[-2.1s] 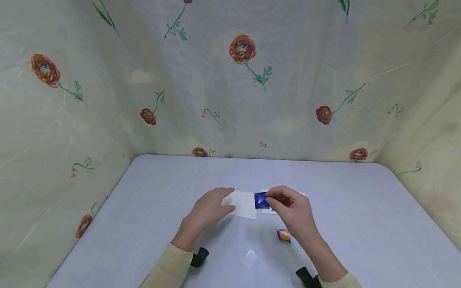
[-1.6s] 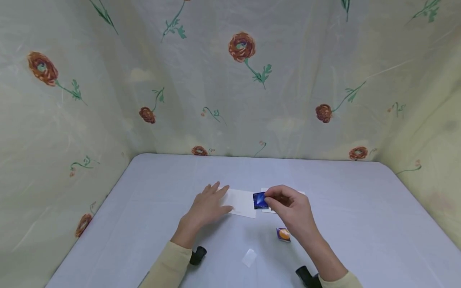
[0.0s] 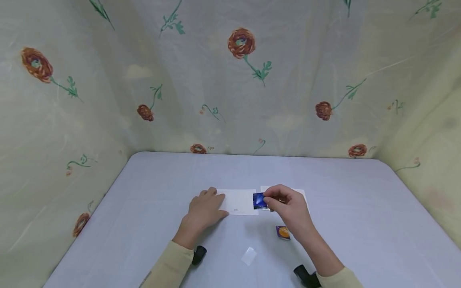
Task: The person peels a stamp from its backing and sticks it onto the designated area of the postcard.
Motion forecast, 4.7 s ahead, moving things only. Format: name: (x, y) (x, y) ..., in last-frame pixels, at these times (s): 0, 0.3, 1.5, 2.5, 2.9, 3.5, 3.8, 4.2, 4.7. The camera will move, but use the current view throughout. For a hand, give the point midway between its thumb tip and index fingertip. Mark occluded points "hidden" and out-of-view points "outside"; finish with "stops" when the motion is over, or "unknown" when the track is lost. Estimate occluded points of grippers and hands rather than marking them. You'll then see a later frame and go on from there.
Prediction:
blue stamp: (261, 201) (259, 202) (252, 194) stops
right hand: (270, 193) (269, 195) (260, 186) stops

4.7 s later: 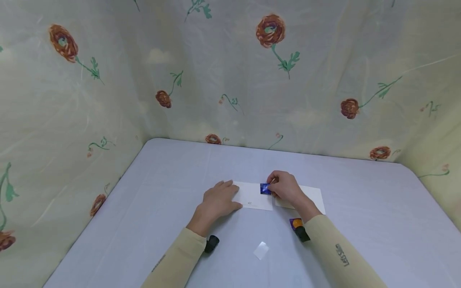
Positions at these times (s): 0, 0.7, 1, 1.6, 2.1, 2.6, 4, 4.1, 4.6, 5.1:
right hand: (274, 182) (273, 183) (273, 183) (273, 182) (273, 182) (274, 185) (278, 192) (278, 192) (276, 191) (274, 190)

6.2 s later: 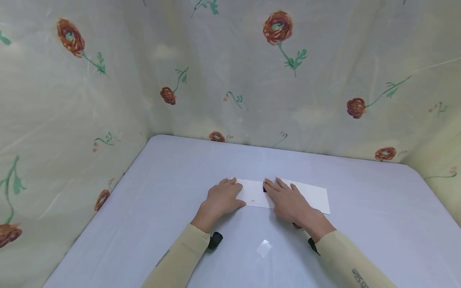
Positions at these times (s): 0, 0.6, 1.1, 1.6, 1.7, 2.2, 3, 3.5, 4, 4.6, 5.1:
right hand: (276, 189) (274, 191) (276, 190) (277, 191) (277, 191) (277, 194) (280, 194) (282, 195) (283, 197) stops

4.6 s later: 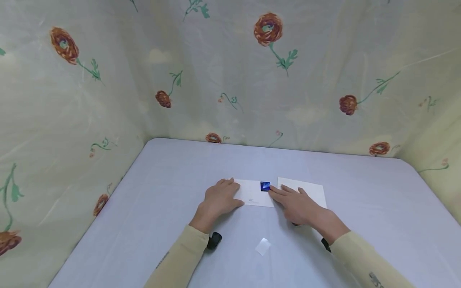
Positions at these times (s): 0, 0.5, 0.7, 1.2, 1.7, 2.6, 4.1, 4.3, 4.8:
left hand: (249, 190) (249, 190) (249, 190) (249, 191) (249, 190) (249, 191) (254, 190) (256, 189) (262, 193)
right hand: (283, 196) (283, 196) (283, 196) (283, 195) (282, 194) (284, 195) (297, 196) (298, 198) (301, 199)

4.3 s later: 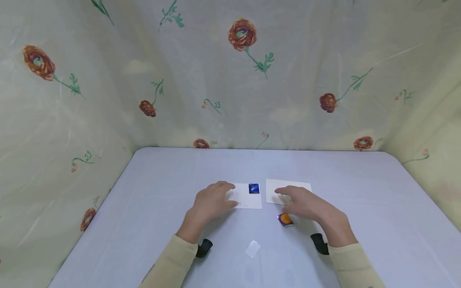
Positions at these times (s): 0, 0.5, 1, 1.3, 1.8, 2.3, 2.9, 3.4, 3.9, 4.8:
left hand: (244, 192) (249, 195) (251, 199) (251, 201) (251, 203) unknown
right hand: (284, 197) (288, 199) (289, 201) (290, 205) (289, 208) (289, 211) (292, 212) (294, 211) (293, 212) (291, 207)

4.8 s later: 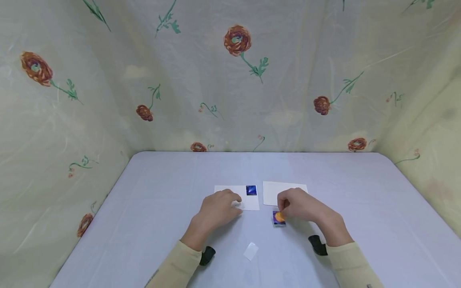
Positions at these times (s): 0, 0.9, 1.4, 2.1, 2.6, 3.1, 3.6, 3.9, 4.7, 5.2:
orange and purple stamp: (279, 218) (271, 197) (269, 189) (264, 189) (263, 190) (262, 187) (257, 182) (256, 181) (259, 186) (260, 179)
left hand: (248, 202) (253, 197) (260, 190) (263, 187) (266, 192) (266, 190) (262, 185) (261, 185) (262, 186) (259, 179)
right hand: (288, 208) (281, 192) (279, 184) (273, 183) (272, 183) (273, 182) (273, 183) (273, 183) (268, 183) (274, 178)

